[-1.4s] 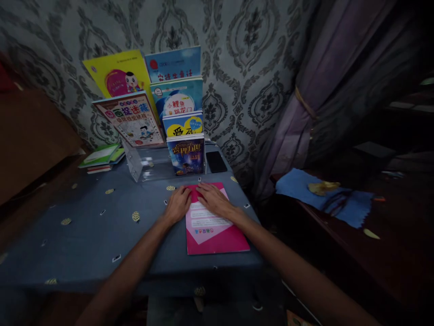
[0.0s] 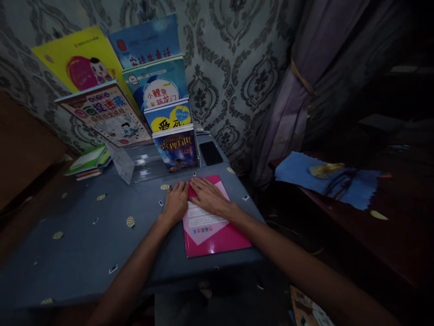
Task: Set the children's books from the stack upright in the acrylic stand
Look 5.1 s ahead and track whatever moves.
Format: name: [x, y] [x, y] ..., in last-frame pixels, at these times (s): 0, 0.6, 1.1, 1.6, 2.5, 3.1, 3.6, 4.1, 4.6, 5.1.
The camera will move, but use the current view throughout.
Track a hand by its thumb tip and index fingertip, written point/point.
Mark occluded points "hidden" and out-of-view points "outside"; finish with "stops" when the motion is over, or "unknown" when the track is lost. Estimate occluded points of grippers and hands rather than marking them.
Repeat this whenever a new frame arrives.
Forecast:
left hand: [184, 194]/[189, 185] [182, 191]/[189, 184] [182, 192]/[189, 183] [193, 186]/[203, 179] [206, 181]/[219, 177] [211, 181]/[221, 178] [209, 183]/[222, 179] [210, 184]/[222, 181] [210, 187]/[223, 182] [212, 190]/[225, 186]
right hand: [189, 198]/[187, 183] [209, 188]/[203, 183] [216, 181]/[209, 179] [219, 179]/[212, 177] [220, 182]/[213, 180] [223, 191]/[215, 186] [222, 191]/[215, 186] [226, 196]/[216, 188] [226, 197]/[217, 189] [227, 201]/[217, 192]

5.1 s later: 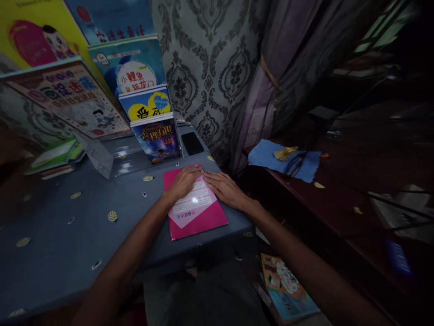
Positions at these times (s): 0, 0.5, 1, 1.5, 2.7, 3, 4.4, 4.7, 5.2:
pink children's book: [193, 201] [185, 188] [183, 185] [182, 186] [181, 185] [182, 185] [179, 186] stops
left hand: [194, 178]/[206, 173] [188, 169]/[197, 165] [187, 166]/[195, 162] [186, 170]/[195, 167] [190, 178]/[201, 174] [189, 182]/[202, 181] [190, 203]/[209, 197] [186, 209]/[206, 202] [188, 216]/[204, 206]
right hand: [208, 185]/[199, 179] [199, 177]/[192, 170] [197, 174]/[191, 169] [200, 178]/[193, 172] [208, 195]/[198, 190] [209, 196]/[198, 191] [213, 211]/[203, 203] [212, 214]/[201, 205] [210, 214]/[201, 208]

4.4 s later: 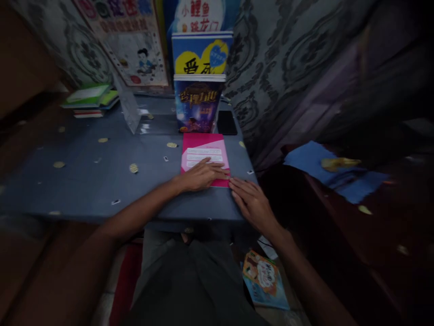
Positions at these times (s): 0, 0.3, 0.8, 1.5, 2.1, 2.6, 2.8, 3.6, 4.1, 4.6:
left hand: [211, 180]/[232, 181] [206, 184]/[228, 184] [206, 191]/[225, 187] [202, 200]/[212, 187] [183, 200]/[191, 185] [183, 197]/[188, 186] [182, 196]/[188, 184] [182, 197]/[189, 186] [188, 174]/[191, 169] unknown
right hand: [235, 194]/[225, 184] [233, 196]/[224, 185] [231, 196]/[223, 187] [222, 197]/[214, 190] [212, 195]/[201, 188] [184, 185]/[174, 180] [182, 178]/[174, 174] [185, 145]/[181, 140] [218, 152]/[216, 144] [220, 159]/[216, 148]

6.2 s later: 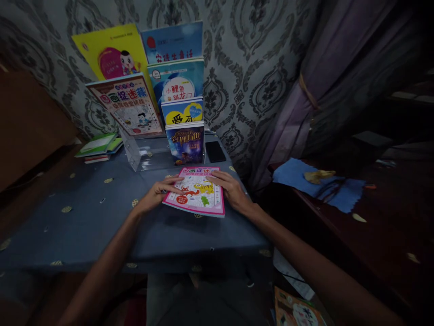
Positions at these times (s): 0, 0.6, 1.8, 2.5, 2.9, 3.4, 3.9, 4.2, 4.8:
left hand: [178, 194]/[182, 194] [179, 196]/[182, 190] [202, 218]/[199, 208] [201, 213]/[199, 207] [202, 216]/[199, 208] stops
right hand: [214, 184]/[205, 180] [211, 188]/[200, 184] [219, 205]/[209, 202] [222, 215]/[214, 207] [220, 218]/[213, 210] [221, 215]/[220, 215] [215, 211]/[210, 206] [217, 216]/[212, 211] [216, 209]/[217, 214]

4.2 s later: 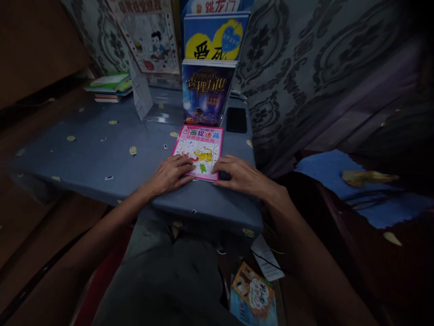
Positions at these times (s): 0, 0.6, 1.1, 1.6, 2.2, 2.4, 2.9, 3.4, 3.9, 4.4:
pink children's book: [197, 153] [196, 153] [198, 153] [183, 156] [181, 157] [182, 157] [181, 156] [184, 153] [207, 162] [209, 157]
left hand: [195, 177]/[196, 169] [194, 177]/[196, 169] [194, 179]/[197, 169] [173, 161]/[174, 161] [166, 155]/[169, 151] [166, 155]/[169, 151] [166, 156]/[169, 151] [171, 147]/[170, 138] [188, 162]/[189, 155] [192, 152]/[195, 140]
right hand: [212, 182]/[209, 176] [215, 175]/[214, 180] [207, 146]/[206, 138] [202, 167]/[204, 154] [202, 185]/[199, 179] [204, 182]/[203, 183] [203, 179]/[201, 183] [213, 166]/[209, 170] [213, 145]/[211, 145] [214, 139]/[210, 130]

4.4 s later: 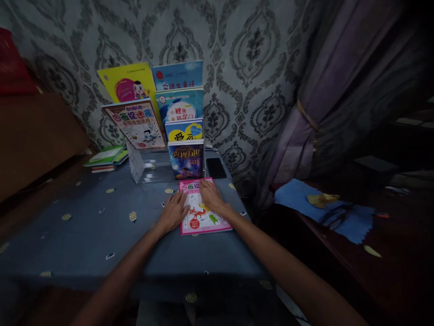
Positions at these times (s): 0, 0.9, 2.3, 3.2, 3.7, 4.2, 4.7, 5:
left hand: [187, 205]/[187, 194] [183, 190]/[186, 186] [183, 190]/[185, 183] [205, 194]/[210, 190] [208, 193]/[214, 189] [207, 194]/[214, 189] [213, 218]/[226, 218] [212, 220]/[225, 219]
right hand: [203, 190]/[198, 182] [197, 191]/[187, 184] [208, 187]/[205, 181] [210, 186]/[206, 181] [223, 203]/[213, 193] [232, 235]/[220, 223] [232, 236]/[219, 226] [230, 238]/[218, 228]

